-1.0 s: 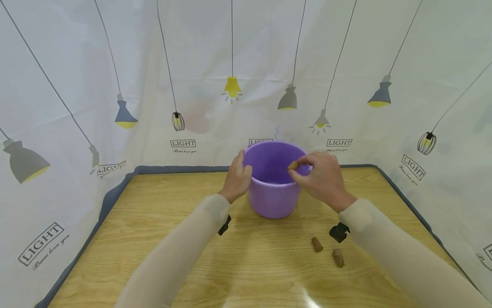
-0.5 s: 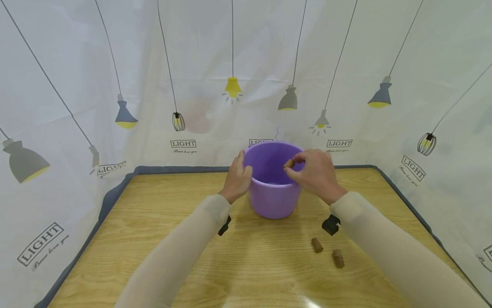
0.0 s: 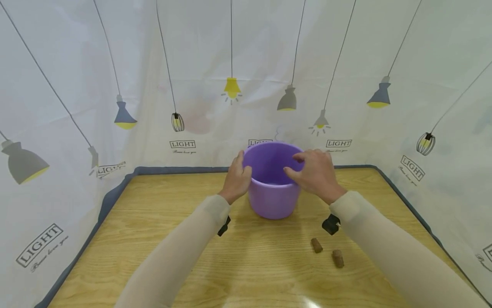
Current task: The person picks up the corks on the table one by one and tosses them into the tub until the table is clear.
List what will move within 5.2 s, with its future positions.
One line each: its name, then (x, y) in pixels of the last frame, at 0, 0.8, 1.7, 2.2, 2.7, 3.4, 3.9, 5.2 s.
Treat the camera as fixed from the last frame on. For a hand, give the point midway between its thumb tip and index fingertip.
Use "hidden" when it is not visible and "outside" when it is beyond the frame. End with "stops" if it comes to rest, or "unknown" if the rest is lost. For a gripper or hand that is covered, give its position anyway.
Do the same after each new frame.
brown cork: (282, 171) (271, 182) stops
right hand: (287, 163) (287, 168) (294, 180) (298, 187) (302, 199) (305, 215) (309, 228) (315, 241)

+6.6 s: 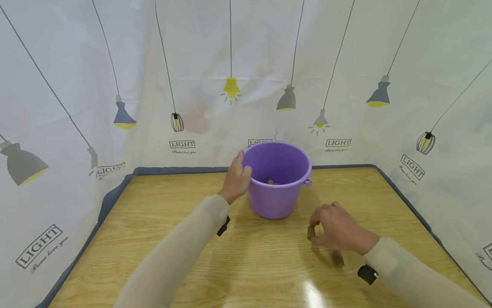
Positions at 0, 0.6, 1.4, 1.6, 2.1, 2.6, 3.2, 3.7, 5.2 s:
brown cork: (311, 233) (308, 222) (306, 205) (305, 202) (305, 189) (304, 178) (301, 168) (298, 161) hidden
right hand: (309, 234) (305, 224) (303, 207) (303, 203) (303, 190) (303, 179) (300, 170) (294, 165) (288, 164)

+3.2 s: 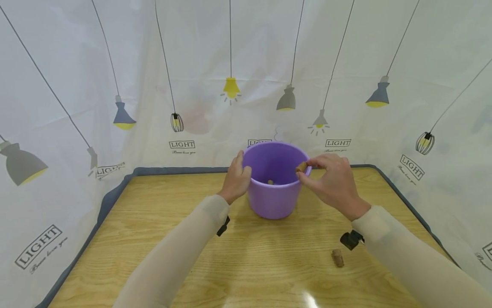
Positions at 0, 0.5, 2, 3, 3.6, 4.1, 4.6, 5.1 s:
right hand: (300, 170) (294, 165) (288, 164) (292, 166) (300, 172) (305, 177) (314, 185) (317, 193)

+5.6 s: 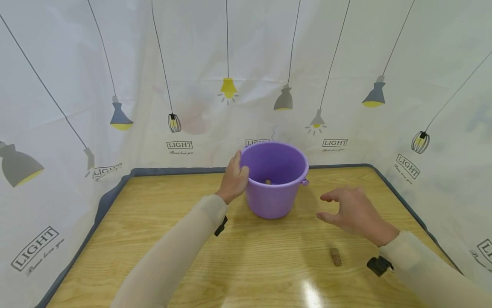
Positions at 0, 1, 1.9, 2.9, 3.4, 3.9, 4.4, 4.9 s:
brown cork: (335, 257) (335, 257) (335, 257) (335, 254) (331, 246) (321, 232) (317, 220) (313, 210)
right hand: (316, 205) (322, 228) (330, 246) (331, 249) (328, 242) (319, 230) (314, 222) (309, 211)

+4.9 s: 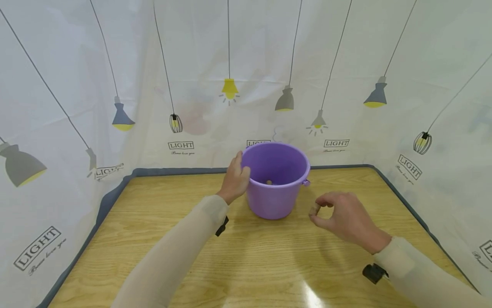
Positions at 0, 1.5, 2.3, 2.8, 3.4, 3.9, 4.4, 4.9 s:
brown cork: (314, 210) (305, 185) (302, 171) (297, 165) (292, 162) (288, 168) hidden hidden
right hand: (310, 212) (301, 186) (298, 175) (293, 169) (287, 166) stops

